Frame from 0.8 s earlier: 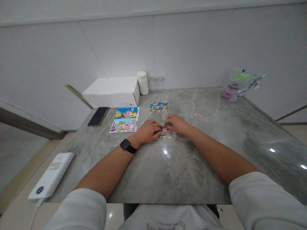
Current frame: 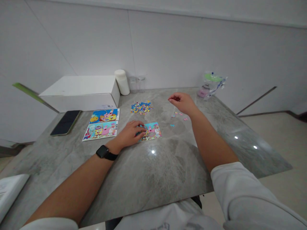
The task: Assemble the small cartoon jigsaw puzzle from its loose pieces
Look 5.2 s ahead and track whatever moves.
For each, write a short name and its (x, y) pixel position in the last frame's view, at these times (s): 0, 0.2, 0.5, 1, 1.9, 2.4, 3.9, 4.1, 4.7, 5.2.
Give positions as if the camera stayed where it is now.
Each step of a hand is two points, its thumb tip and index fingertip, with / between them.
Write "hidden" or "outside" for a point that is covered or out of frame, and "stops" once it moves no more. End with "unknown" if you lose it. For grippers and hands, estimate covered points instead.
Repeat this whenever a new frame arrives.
pink puzzle piece: (185, 119) (185, 119) (185, 119) (185, 119) (183, 119) (177, 117) (142, 125) (142, 126) (142, 126) (150, 131)
left hand: (145, 133)/(147, 132) (145, 133)/(147, 132) (144, 132)/(145, 130) (140, 126)/(142, 126) (137, 123)/(140, 123) (137, 124)/(140, 123) (141, 126)/(141, 128) (141, 125)/(140, 128) (143, 129)/(143, 131) (143, 132)/(144, 132)
right hand: (170, 100)/(168, 101) (176, 98)/(174, 99) (180, 104)/(178, 103) (184, 114)/(183, 113) (184, 122)/(184, 122) (179, 122)/(178, 120) (143, 126)/(144, 122) (143, 127)/(144, 123) (143, 131)/(141, 124) (152, 134)/(150, 133)

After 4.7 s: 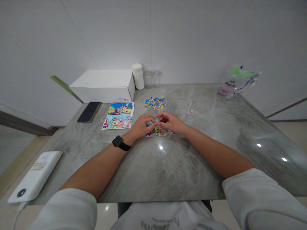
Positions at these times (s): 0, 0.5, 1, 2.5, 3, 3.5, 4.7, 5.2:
pink puzzle piece: (157, 121) (164, 126) (164, 127) (164, 129) (164, 129) (164, 130) (164, 127) (164, 127)
left hand: (157, 124)/(156, 126) (157, 127)/(157, 127) (154, 128)/(158, 128) (156, 135)/(162, 137) (156, 135)/(162, 137) (156, 135)/(162, 137) (158, 134)/(162, 135) (159, 134)/(162, 135)
right hand: (157, 126)/(155, 119) (165, 130)/(163, 128) (165, 130)/(163, 129) (165, 130)/(163, 129) (165, 129)/(164, 128) (166, 129)/(164, 129) (177, 110)/(176, 111) (176, 113)/(174, 114)

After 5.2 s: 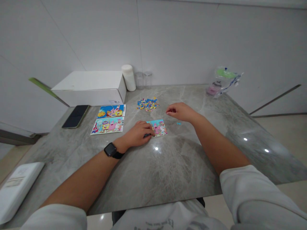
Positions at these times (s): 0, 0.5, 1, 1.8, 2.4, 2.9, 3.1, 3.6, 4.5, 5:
light blue patterned puzzle piece: (179, 114) (179, 114) (179, 114) (177, 115) (153, 121) (150, 122) (150, 123) (149, 120) (163, 119) (163, 122)
left hand: (152, 136)/(155, 137) (151, 135)/(153, 134) (139, 123)/(141, 120) (139, 123)/(141, 123) (152, 126)/(151, 126) (149, 124)/(149, 125) (148, 123)/(148, 125) (147, 121)/(147, 122) (153, 133)/(156, 129) (154, 134)/(156, 131)
right hand: (168, 113)/(166, 114) (181, 118)/(178, 117) (184, 112)/(183, 111) (178, 116)/(176, 115) (153, 122)/(154, 120) (151, 122)/(153, 121) (151, 125)/(153, 124) (149, 123)/(151, 125) (164, 121)/(162, 120) (164, 123)/(161, 123)

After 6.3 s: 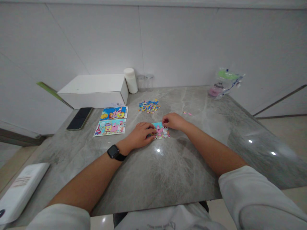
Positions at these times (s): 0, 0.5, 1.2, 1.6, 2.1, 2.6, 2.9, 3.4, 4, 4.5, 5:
turquoise puzzle piece: hidden hidden (180, 125) (180, 125) (180, 125) (180, 125) (180, 125) (180, 124) (169, 125) (156, 124) (153, 125)
multicolored puzzle piece: (185, 112) (185, 112) (185, 112) (185, 112) (185, 112) (182, 116) (179, 119) hidden hidden hidden (178, 119)
left hand: (155, 137)/(158, 134) (155, 137)/(158, 134) (152, 129)/(154, 125) (139, 118)/(141, 114) (143, 119)/(143, 114) (144, 119)/(145, 116) (144, 121)/(146, 118) (144, 120)/(145, 117) (144, 120)/(146, 117) (150, 127)/(151, 123) (151, 128)/(152, 125)
right hand: (164, 125)/(163, 125) (164, 125)/(163, 125) (165, 115)/(165, 115) (179, 107)/(180, 108) (188, 107)/(187, 108) (182, 116)/(181, 115) (180, 120)/(178, 119) (182, 127)/(180, 124) (171, 127)/(169, 126) (155, 129)/(157, 122) (154, 123)/(153, 120)

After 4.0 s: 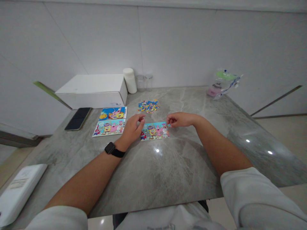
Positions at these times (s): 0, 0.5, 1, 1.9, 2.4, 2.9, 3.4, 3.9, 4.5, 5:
turquoise puzzle piece: (169, 125) (156, 124) (153, 125) (152, 123) (150, 123) (149, 123) (149, 126) (147, 128) (147, 132) (146, 132)
left hand: (144, 120)/(145, 117) (150, 127)/(151, 123) (151, 128)/(151, 125) (150, 126)/(149, 123) (149, 125)/(148, 124) (148, 124)/(149, 123) (148, 123)/(145, 118) (146, 127)/(147, 123) (146, 136)/(146, 129) (146, 136)/(146, 130)
right hand: (171, 127)/(168, 126) (155, 129)/(156, 122) (154, 123)/(153, 120) (154, 125)/(153, 124) (150, 125)/(151, 123) (148, 125)/(150, 123) (150, 126)/(150, 125) (151, 130)/(148, 130) (150, 133)/(148, 133) (150, 133)/(147, 133)

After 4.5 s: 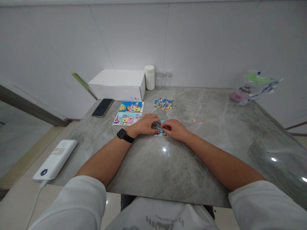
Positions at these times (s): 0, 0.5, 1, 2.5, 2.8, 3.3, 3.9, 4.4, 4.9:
multicolored puzzle piece: (194, 120) (194, 120) (194, 120) (194, 120) (194, 120) (194, 120) (194, 120) (194, 121) (188, 121)
left hand: (160, 132)/(160, 126) (159, 132)/(160, 126) (159, 132)/(161, 127) (158, 124)/(161, 125) stops
right hand: (163, 130)/(161, 130) (164, 130)/(161, 129) (163, 131)/(161, 130) (161, 131)/(162, 130) (161, 130)/(161, 129) (176, 109)/(174, 109) (197, 118)/(196, 118) (194, 124)/(195, 122) (189, 122)/(187, 122)

